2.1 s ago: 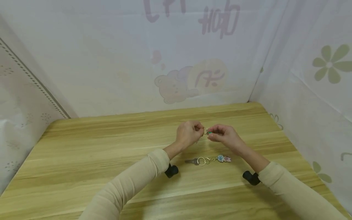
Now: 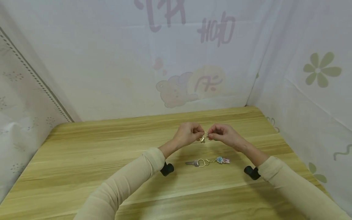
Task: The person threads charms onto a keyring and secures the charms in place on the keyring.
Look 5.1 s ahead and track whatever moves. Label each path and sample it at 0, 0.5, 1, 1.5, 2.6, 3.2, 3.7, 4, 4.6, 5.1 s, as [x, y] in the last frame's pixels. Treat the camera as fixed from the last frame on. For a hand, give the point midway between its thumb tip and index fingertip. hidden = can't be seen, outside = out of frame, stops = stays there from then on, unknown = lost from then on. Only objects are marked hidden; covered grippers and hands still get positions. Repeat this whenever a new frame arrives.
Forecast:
gold keyring with green charm: [205, 137] [206, 136] [206, 136] [207, 136] [206, 135] [205, 135] [205, 135] [205, 136] [205, 140] [206, 145]
left hand: [199, 135] [200, 135] [201, 134] [202, 135] [201, 133] [200, 133] [199, 133] [198, 133] [196, 138] [197, 144]
right hand: [205, 136] [206, 136] [206, 135] [206, 135] [206, 135] [205, 134] [205, 135] [205, 135] [206, 141] [207, 146]

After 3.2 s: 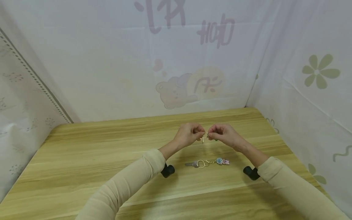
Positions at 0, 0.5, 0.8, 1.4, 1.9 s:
gold keyring with green charm: [205, 136] [205, 136] [205, 137] [205, 141] [205, 146]
left hand: [200, 135] [199, 134] [197, 134] [196, 139] [197, 145]
right hand: [205, 136] [205, 136] [205, 136] [206, 142] [207, 147]

